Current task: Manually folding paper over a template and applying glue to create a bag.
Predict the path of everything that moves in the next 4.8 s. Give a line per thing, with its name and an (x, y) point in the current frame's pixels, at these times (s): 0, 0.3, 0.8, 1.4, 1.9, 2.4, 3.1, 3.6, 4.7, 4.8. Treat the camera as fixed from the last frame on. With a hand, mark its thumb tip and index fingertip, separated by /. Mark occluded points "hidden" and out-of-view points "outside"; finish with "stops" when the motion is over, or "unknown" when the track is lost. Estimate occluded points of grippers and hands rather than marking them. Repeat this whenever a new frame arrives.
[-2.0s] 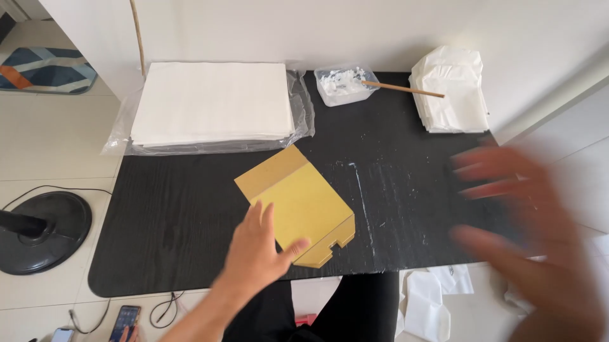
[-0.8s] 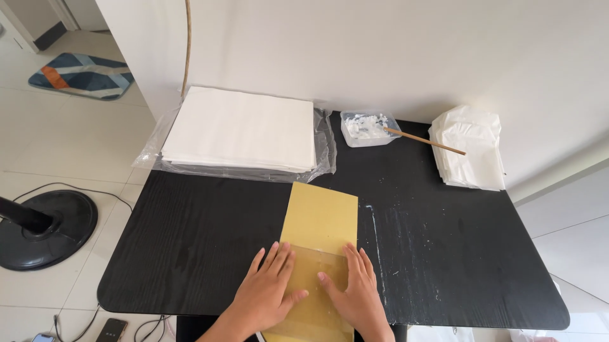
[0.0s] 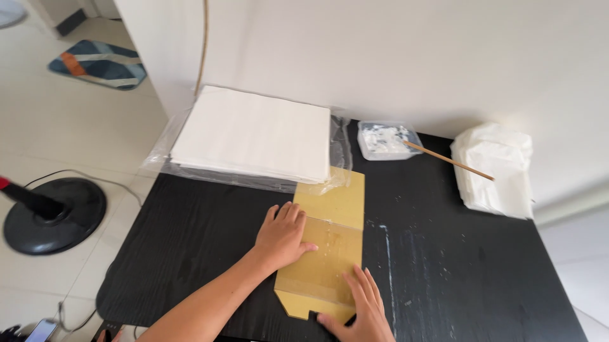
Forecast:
yellow cardboard template: (323, 245) (323, 246) (324, 242) (324, 244) (333, 229) (319, 250) (325, 249) (326, 244) stops
white paper sheet: (255, 132) (255, 132) (255, 131) (213, 200) (235, 273) (241, 274) (279, 271) stops
left hand: (316, 247)/(302, 213) (303, 188)/(298, 171) (271, 167)/(271, 175) (190, 260)/(190, 231) (193, 336)/(188, 296) (253, 312)/(237, 264) (274, 291)/(264, 254) (280, 295)/(268, 256) (284, 304)/(271, 256) (285, 305)/(271, 255)
right hand: (319, 316)/(344, 272) (335, 305)/(336, 299) (333, 306)/(342, 280) (347, 302)/(348, 304) (379, 265)/(382, 254) (330, 318)/(341, 284) (343, 324)/(348, 285) (339, 321)/(352, 279) (331, 319)/(359, 272) (331, 320)/(359, 272)

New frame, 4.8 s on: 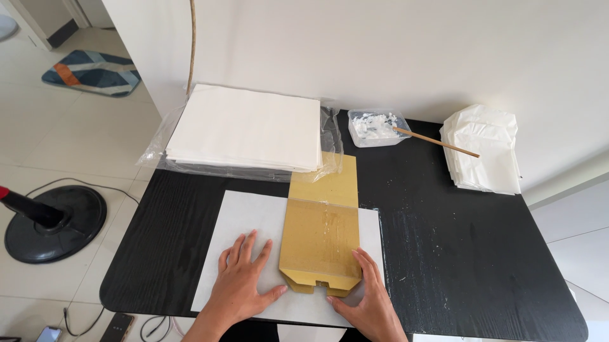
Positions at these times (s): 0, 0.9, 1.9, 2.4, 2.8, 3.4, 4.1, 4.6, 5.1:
left hand: (285, 287)/(269, 241) (285, 289)/(270, 241) (285, 289)/(269, 244) (287, 289)/(271, 244) (287, 289)/(271, 244) (286, 287)/(271, 243) (288, 290)/(282, 246) (288, 290)/(280, 252) (287, 290)/(280, 252)
right hand: (330, 298)/(354, 251) (335, 297)/(343, 263) (351, 286)/(346, 280) (352, 285)/(348, 279) (352, 282)/(348, 277) (356, 284)/(352, 281) (359, 287)/(352, 289) (354, 284)/(349, 287) (355, 282)/(349, 282)

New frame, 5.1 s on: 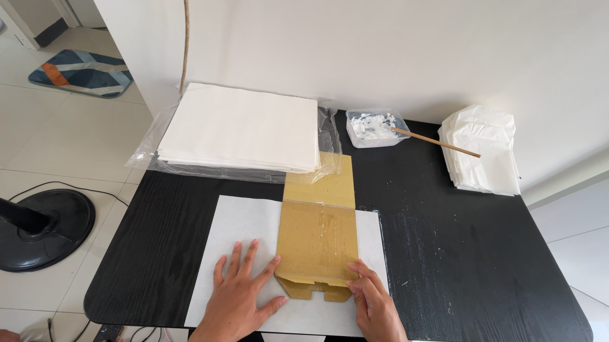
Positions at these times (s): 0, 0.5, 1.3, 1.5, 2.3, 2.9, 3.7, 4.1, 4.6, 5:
yellow cardboard template: (318, 227) (317, 228) (317, 229) (317, 230) (327, 227) (327, 201) stops
white paper sheet: (280, 263) (280, 263) (277, 265) (278, 265) (300, 267) (313, 271) (319, 270) stops
left hand: (285, 298)/(278, 258) (273, 295)/(253, 250) (243, 333)/(230, 265) (235, 325)/(224, 258) (287, 233)/(269, 219) (310, 239)/(289, 214) (307, 337)/(301, 260) (320, 333)/(302, 259) (324, 286)/(310, 243) (324, 286)/(314, 242)
right hand: (356, 289)/(350, 289) (337, 295)/(348, 274) (345, 295)/(338, 286) (345, 295)/(337, 288) (339, 294)/(347, 273) (342, 294)/(349, 271) (349, 303)/(344, 288) (351, 298)/(346, 291) (347, 292)/(348, 288) (342, 297)/(347, 277)

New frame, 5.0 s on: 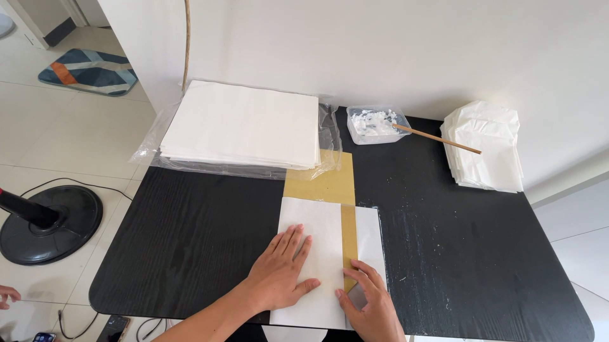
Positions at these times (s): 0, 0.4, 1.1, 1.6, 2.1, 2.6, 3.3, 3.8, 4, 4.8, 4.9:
left hand: (320, 280)/(310, 237) (323, 284)/(314, 231) (321, 288)/(316, 230) (310, 313)/(304, 251) (288, 329)/(287, 289) (311, 278)/(311, 234) (322, 282)/(323, 220) outside/(283, 282) (266, 333)/(274, 305) (292, 285)/(292, 208) (310, 287)/(313, 218)
right hand: (338, 291)/(343, 271) (328, 274)/(334, 247) (325, 266)/(331, 238) (326, 267)/(332, 239) (329, 265)/(333, 236) stops

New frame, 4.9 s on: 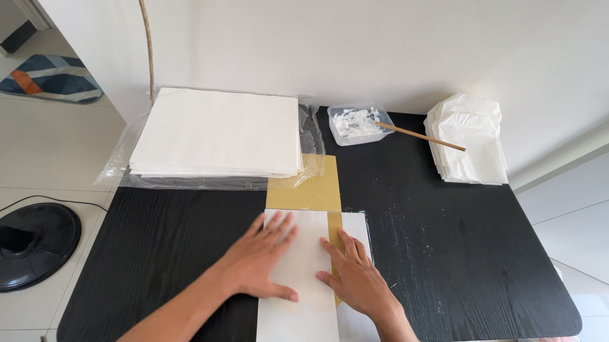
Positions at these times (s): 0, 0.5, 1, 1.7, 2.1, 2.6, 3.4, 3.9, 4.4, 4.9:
white paper sheet: (303, 276) (303, 273) (305, 274) (304, 278) (303, 277) (303, 276) (301, 275) (309, 273) (307, 254) (307, 254)
left hand: (299, 301)/(299, 227) (301, 311)/(309, 236) (302, 313)/(310, 236) (317, 297)/(326, 228) (335, 291)/(324, 230) (332, 303)/(321, 230) (333, 269)/(320, 216) (335, 271)/(326, 221) (339, 277)/(357, 232) (336, 267)/(355, 222)
right hand: (319, 272)/(323, 241) (322, 255)/(339, 200) (354, 242)/(370, 211) (323, 246)/(329, 217) (335, 257)/(328, 233) (343, 305)/(343, 266) (339, 333)/(343, 304) (367, 319)/(380, 295) (442, 219)/(458, 207) (430, 124)/(423, 127)

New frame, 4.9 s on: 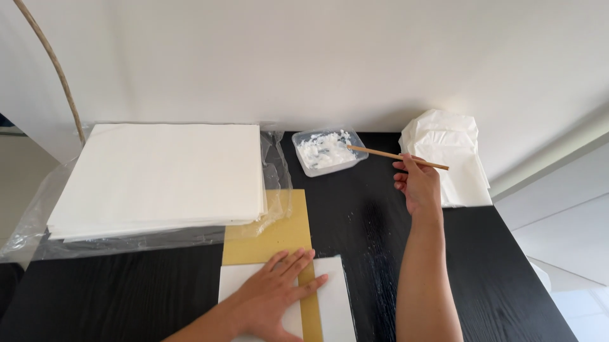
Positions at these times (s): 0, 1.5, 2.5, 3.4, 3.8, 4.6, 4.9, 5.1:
wooden glue stick: (399, 158) (404, 146) (398, 154) (397, 149) (405, 149) (481, 260) (461, 283) (450, 261)
left hand: outside/(330, 278) (304, 332)/(329, 288) (300, 332)/(325, 290) (302, 317)/(325, 289) (301, 316)/(324, 289) outside/(326, 289) outside/(327, 288) outside/(329, 286)
right hand: (405, 154)/(398, 156) (417, 137)/(404, 146) (407, 156)/(403, 152) (393, 149)/(398, 149) (402, 142)/(406, 146) (463, 251)/(459, 255) (451, 281)/(441, 275) (434, 259)/(424, 255)

